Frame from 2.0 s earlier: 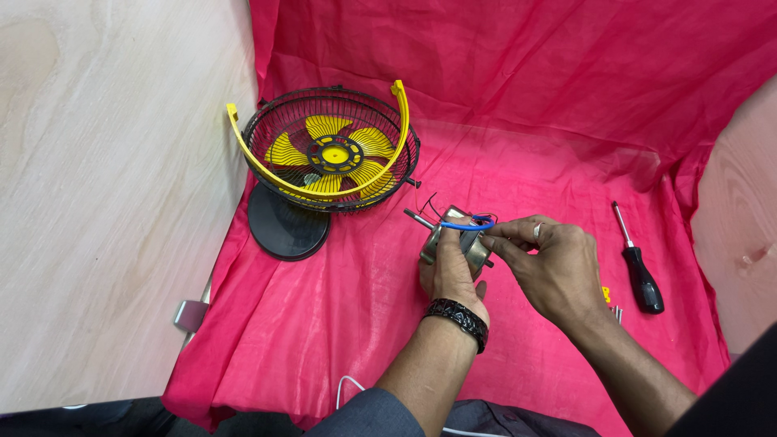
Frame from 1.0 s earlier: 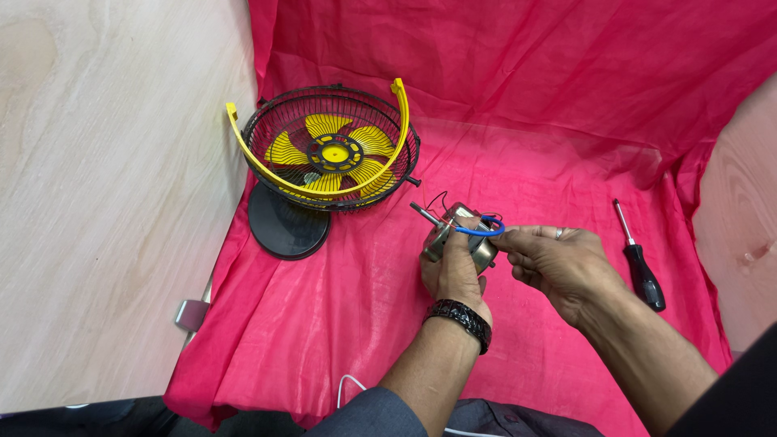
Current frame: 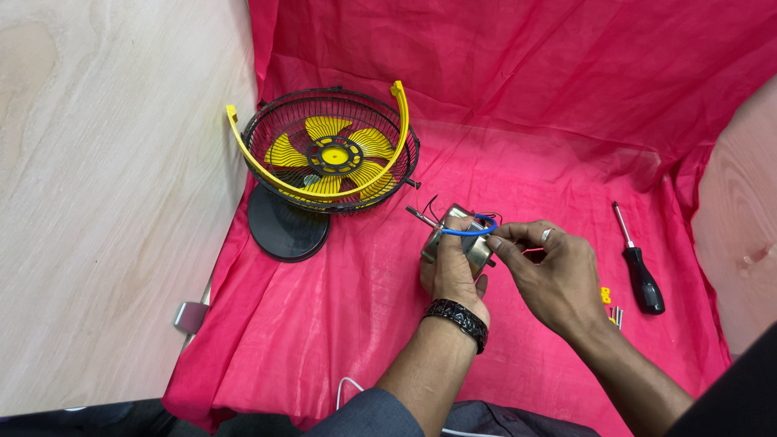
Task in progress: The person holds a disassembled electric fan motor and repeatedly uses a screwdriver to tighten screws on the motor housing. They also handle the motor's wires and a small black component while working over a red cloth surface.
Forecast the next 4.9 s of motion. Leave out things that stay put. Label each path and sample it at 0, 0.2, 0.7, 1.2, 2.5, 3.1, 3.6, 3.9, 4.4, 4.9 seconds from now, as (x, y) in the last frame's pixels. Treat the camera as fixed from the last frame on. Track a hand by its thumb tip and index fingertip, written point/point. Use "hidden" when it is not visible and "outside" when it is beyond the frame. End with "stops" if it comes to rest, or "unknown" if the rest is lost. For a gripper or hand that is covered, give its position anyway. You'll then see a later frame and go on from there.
left hand: (467, 221)/(454, 229) (465, 221)/(460, 226) (467, 225)/(467, 232) (466, 220)/(476, 225) (461, 222)/(465, 226) stops

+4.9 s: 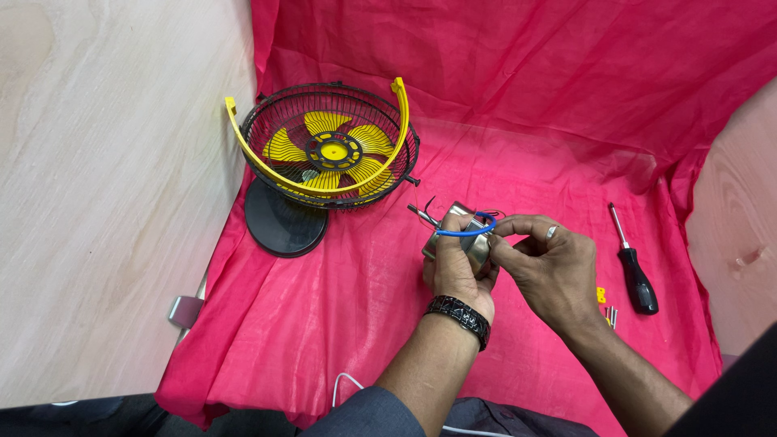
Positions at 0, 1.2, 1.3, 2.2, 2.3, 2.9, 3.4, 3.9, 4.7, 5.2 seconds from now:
left hand: (465, 218)/(461, 224) (463, 216)/(459, 222) (464, 216)/(460, 221) (470, 217)/(469, 227) (472, 219)/(469, 228) (470, 216)/(468, 225) (467, 213)/(465, 220) (474, 208)/(460, 215) (483, 214)/(464, 216) (484, 212)/(473, 213)
right hand: (495, 241)/(497, 232) (499, 237)/(500, 226) (498, 238)/(499, 227) (503, 247)/(507, 237) (503, 247)/(507, 239) (497, 239)/(503, 242) (505, 238)/(511, 239) (524, 236)/(526, 224) (502, 244)/(541, 183) (512, 245)/(519, 236)

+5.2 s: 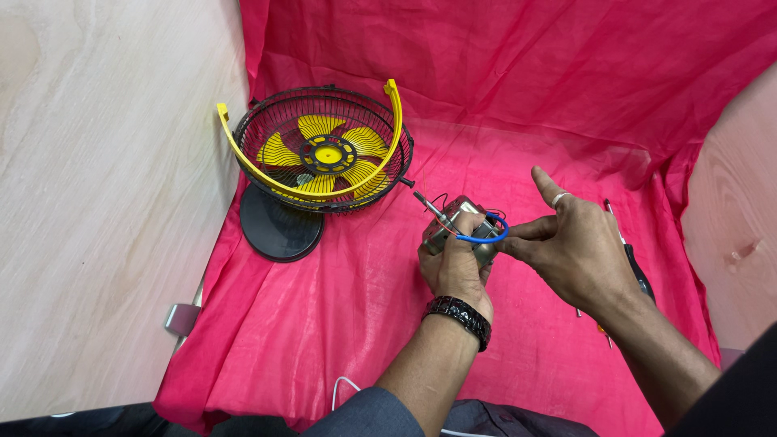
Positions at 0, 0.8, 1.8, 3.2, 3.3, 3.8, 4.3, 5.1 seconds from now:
left hand: (477, 214)/(467, 215) (472, 217)/(466, 219) (465, 217)/(464, 222) (462, 212)/(456, 213) (462, 210)/(461, 211) (463, 212)/(467, 215) (459, 212)/(467, 216) (462, 218)/(462, 223)
right hand: (506, 246)/(513, 237) (500, 241)/(534, 174) (501, 234)/(523, 184) (498, 235)/(513, 189) (498, 235)/(515, 189) (508, 227)/(506, 216) (506, 227)/(499, 215) (503, 234)/(497, 226)

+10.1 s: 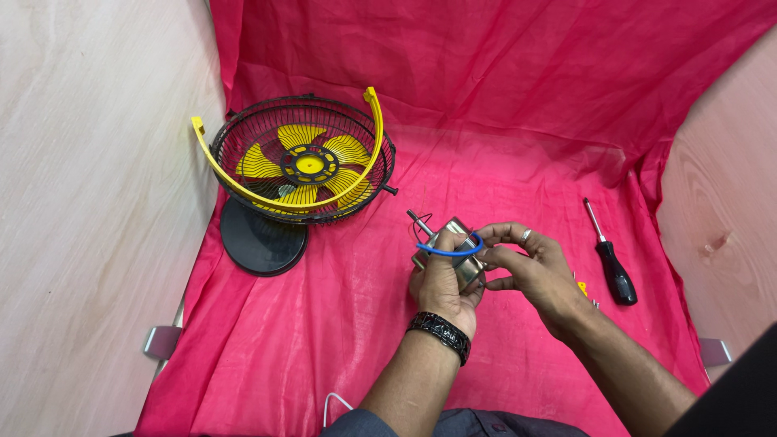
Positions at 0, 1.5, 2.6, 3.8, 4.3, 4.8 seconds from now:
metal fan motor with blue-sleeved wires: (452, 254) (451, 253) (454, 250) (502, 248) (494, 247) (489, 247)
left hand: (459, 236)/(454, 239) (459, 236)/(455, 242) (451, 230)/(451, 238) (519, 300)/(483, 213) (508, 286)/(499, 222) (505, 281)/(487, 226)
right hand: (491, 250)/(480, 239) (488, 250)/(479, 240) (473, 260)/(477, 224) (500, 258)/(498, 232) (487, 252)/(484, 224) (481, 262)/(480, 231)

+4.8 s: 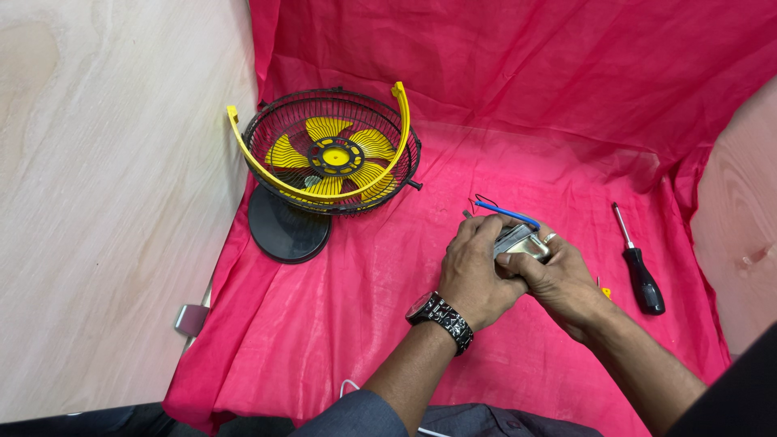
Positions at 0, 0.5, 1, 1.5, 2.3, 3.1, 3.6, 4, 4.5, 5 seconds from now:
metal fan motor with blue-sleeved wires: (512, 245) (507, 249) (509, 252) (508, 252) (506, 250) (490, 249) (491, 247) (490, 243) (513, 228) (502, 217)
left hand: (528, 281)/(512, 224) (533, 271)/(508, 227) (531, 279)/(509, 231) (530, 279)/(509, 229) (530, 277)/(511, 226) (508, 271)/(498, 228) (510, 271)/(496, 226) (506, 263)/(491, 223) (530, 266)/(507, 179) (544, 230)/(502, 215)
right hand: (504, 260)/(503, 229) (527, 236)/(502, 227) (536, 235)/(509, 244) (539, 237)/(504, 222) (533, 241)/(508, 232) (521, 239)/(524, 235) (522, 236)/(524, 232) (514, 234)/(516, 218) (516, 249)/(518, 199) (516, 236)/(533, 189)

